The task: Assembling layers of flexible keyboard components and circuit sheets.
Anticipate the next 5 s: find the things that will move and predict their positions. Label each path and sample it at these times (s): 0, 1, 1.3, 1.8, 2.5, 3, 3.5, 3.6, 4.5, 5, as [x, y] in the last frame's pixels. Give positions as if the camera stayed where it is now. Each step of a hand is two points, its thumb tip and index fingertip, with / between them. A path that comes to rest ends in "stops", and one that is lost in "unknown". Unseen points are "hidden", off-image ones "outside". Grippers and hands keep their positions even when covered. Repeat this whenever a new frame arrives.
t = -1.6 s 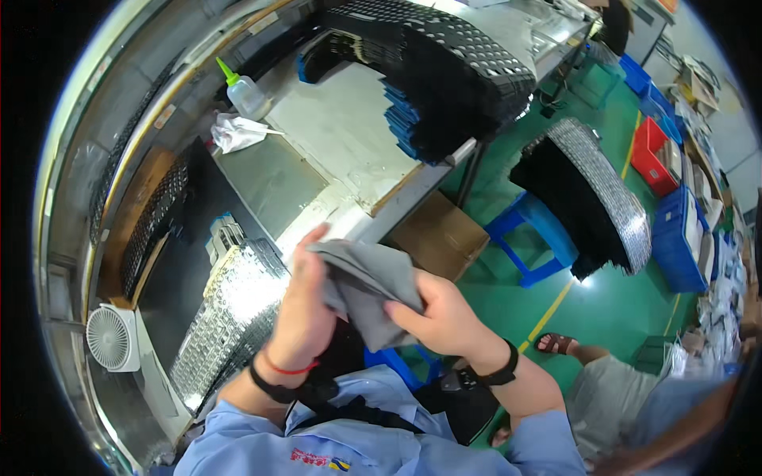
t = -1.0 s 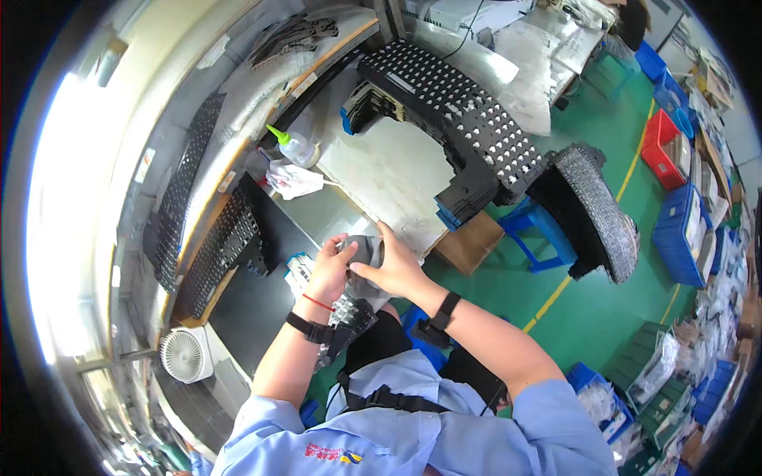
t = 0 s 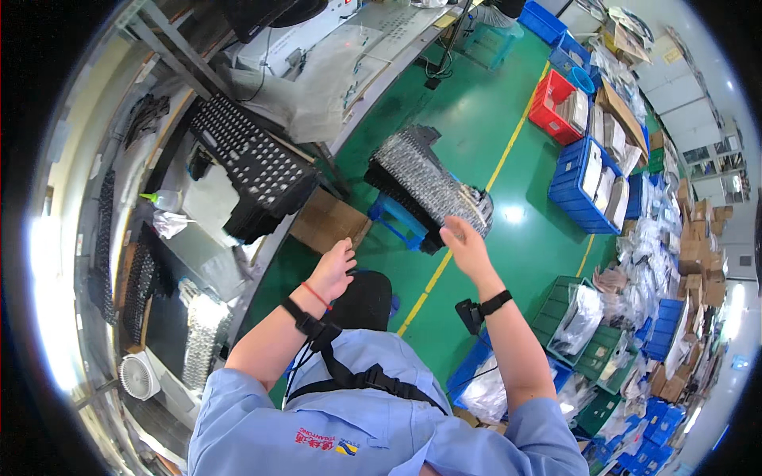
thick stack of silver-topped keyboard sheets: [426, 186] [417, 205] [418, 204] [425, 195] [415, 197] [421, 207] [419, 220] [403, 225] [423, 191] [426, 195]
left hand: [348, 238]/[352, 245] [355, 197]/[367, 196] [353, 203]/[366, 199] [368, 197]/[378, 187] [379, 206]/[396, 194] [409, 224]/[416, 216] [403, 239]/[411, 231] [399, 239]/[407, 229] [392, 214]/[401, 207] [415, 223]/[432, 217]
right hand: [442, 231]/[447, 218] [415, 163]/[409, 171] [411, 165]/[404, 177] [415, 164]/[411, 176] [430, 173]/[431, 192] [437, 173]/[441, 187] [435, 190]/[440, 201] [434, 188]/[440, 201] [436, 168]/[435, 176] [449, 195]/[443, 189]

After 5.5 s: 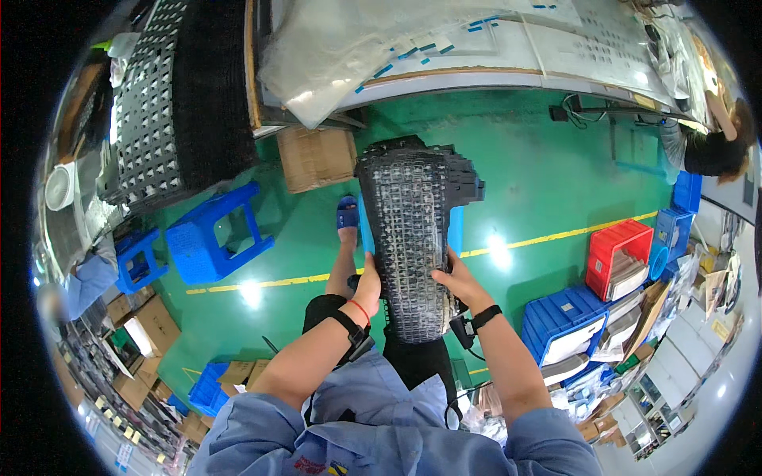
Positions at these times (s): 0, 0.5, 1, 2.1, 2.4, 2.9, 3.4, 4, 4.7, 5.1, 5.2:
left hand: [368, 252]/[387, 254] [366, 239]/[383, 239] [372, 225]/[402, 232] [360, 222]/[367, 225] [359, 233]/[357, 233] [343, 243]/[350, 245] [313, 309]/[311, 305] [276, 371]/[277, 357] [129, 328]/[134, 317] [91, 247]/[93, 236] [86, 217]/[82, 206]
right hand: [427, 273]/[440, 244] [459, 243]/[448, 238] [451, 236]/[440, 248] [449, 227]/[441, 226] [460, 240]/[450, 231] [502, 284]/[497, 270] [482, 344]/[491, 336] [379, 384]/[386, 368] [169, 328]/[171, 294] [111, 243]/[113, 196] [110, 224]/[108, 184]

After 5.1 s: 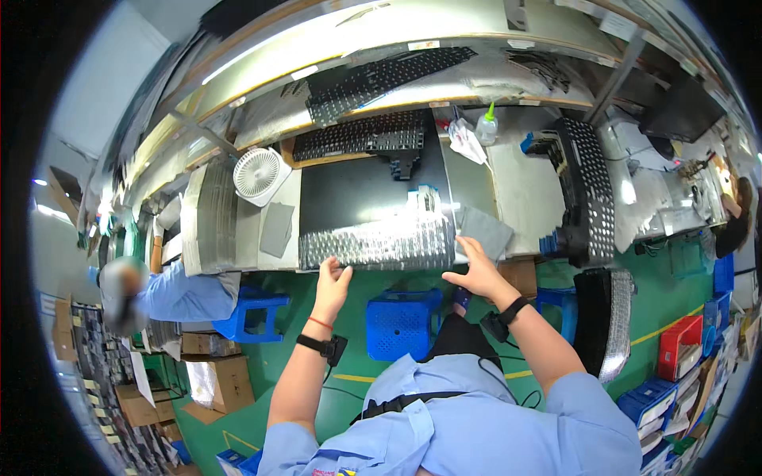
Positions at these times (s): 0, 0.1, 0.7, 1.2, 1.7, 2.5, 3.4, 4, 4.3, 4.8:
stack of black keyboard sheets with blue tabs: [361, 137] [361, 137] [365, 143] [367, 140] [366, 139] [368, 145] [356, 153] [348, 167] [349, 184] [342, 189]
thin stack of silver keyboard circuit sheets: [376, 245] [377, 246] [379, 251] [393, 253] [382, 261] stops
left hand: [347, 269]/[338, 261] [357, 236]/[341, 222] [340, 142]/[352, 146] [399, 144]/[405, 153] [397, 153]/[398, 154] [385, 149]/[398, 159] [352, 162]/[357, 162] [350, 183]/[354, 186] [348, 195]/[355, 197] [344, 195]/[355, 191]
right hand: [446, 277]/[459, 240] [437, 260]/[444, 226] [431, 231]/[447, 218] [427, 224]/[439, 211] [412, 183]/[432, 161] [411, 156]/[429, 154] [385, 177]/[382, 186] [366, 205]/[346, 187] [354, 213]/[352, 189] [347, 206]/[348, 193]

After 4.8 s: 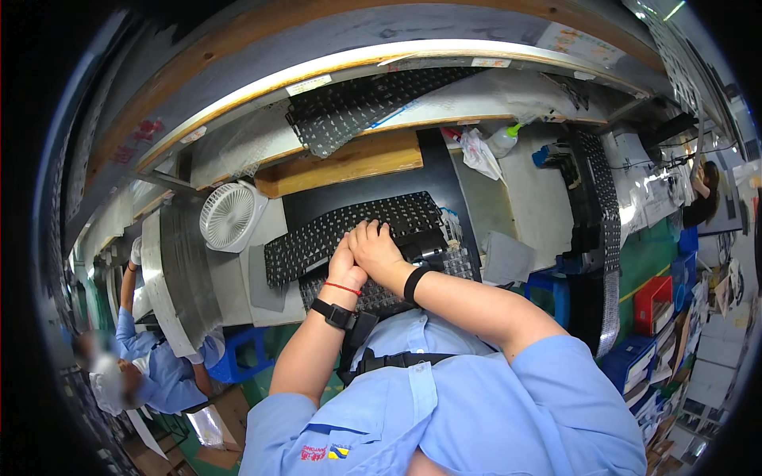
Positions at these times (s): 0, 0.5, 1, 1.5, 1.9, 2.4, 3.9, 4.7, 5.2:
stack of black keyboard sheets with blue tabs: [354, 230] [348, 229] [337, 230] [331, 226] [332, 225] [336, 222] [337, 222] [329, 229] [345, 222]
left hand: [349, 230]/[361, 224] [341, 231]/[352, 227] [313, 248]/[298, 213] [316, 244]/[303, 217] [318, 246]/[306, 213] [316, 245]/[305, 210] [313, 243]/[304, 223] [256, 246]/[256, 238] [266, 240]/[267, 237]
right hand: [358, 246]/[357, 230] [359, 237]/[358, 228] [370, 209]/[361, 204] [366, 215]/[342, 191] [350, 233]/[331, 208] [336, 238]/[322, 212] [406, 219]/[411, 185] [402, 221]/[412, 184] [414, 221]/[427, 185]

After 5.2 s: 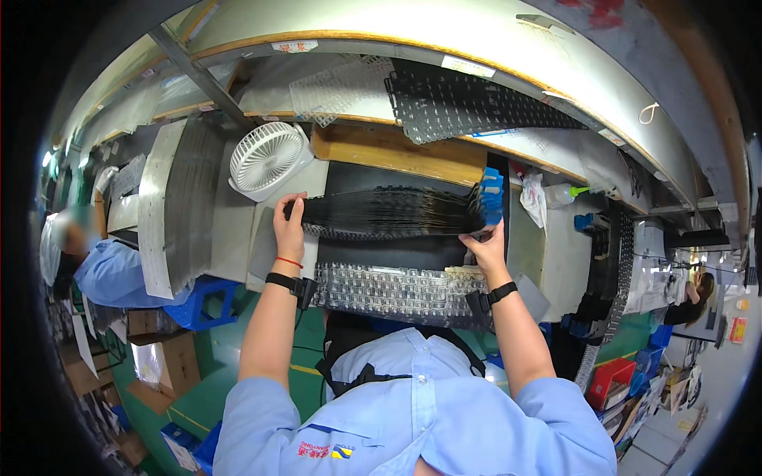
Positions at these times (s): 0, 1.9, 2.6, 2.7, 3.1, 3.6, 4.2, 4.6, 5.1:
stack of black keyboard sheets with blue tabs: [391, 214] [380, 222] [376, 216] [375, 216] [380, 218] [383, 219] [397, 210] [384, 210] [382, 210]
left hand: [296, 201]/[297, 198] [361, 232]/[363, 195] [357, 232]/[357, 200] [358, 231]/[359, 194] [356, 229]/[357, 186] [383, 221]/[386, 186] [388, 223]/[389, 188] [405, 220]/[405, 179] [403, 217]/[399, 196]
right hand: [458, 238]/[482, 209] [413, 226]/[408, 206] [401, 214]/[391, 178] [391, 214]/[385, 183] [369, 222]/[368, 186] [382, 211]/[384, 203] [500, 192]/[497, 184] [472, 186]/[459, 174] [497, 196]/[490, 176]

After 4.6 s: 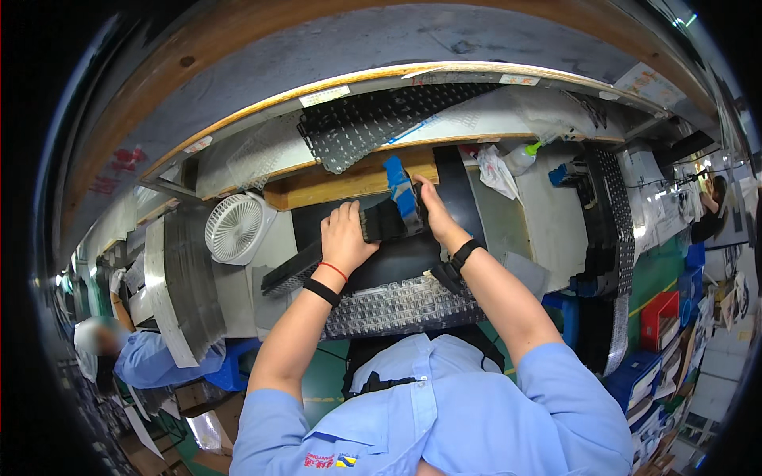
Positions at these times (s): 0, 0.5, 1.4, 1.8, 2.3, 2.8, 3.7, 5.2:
stack of black keyboard sheets with blue tabs: [350, 236] [348, 237] [368, 255] [247, 253] [312, 355] [306, 433] [574, 237] [642, 268]
left hand: [373, 239]/[358, 202] [371, 236]/[359, 219] [328, 253]/[326, 234] [286, 262]/[267, 233] [260, 367]/[296, 324] [256, 428]/[279, 433] [556, 263]/[589, 240] [622, 206]/[617, 200]
right hand: [425, 184]/[414, 177] [444, 188]/[436, 169] [495, 277]/[474, 264] [463, 309]/[463, 278] [458, 342]/[484, 292] [435, 393]/[448, 371] [626, 320]/[632, 292] [646, 343]/[649, 326]

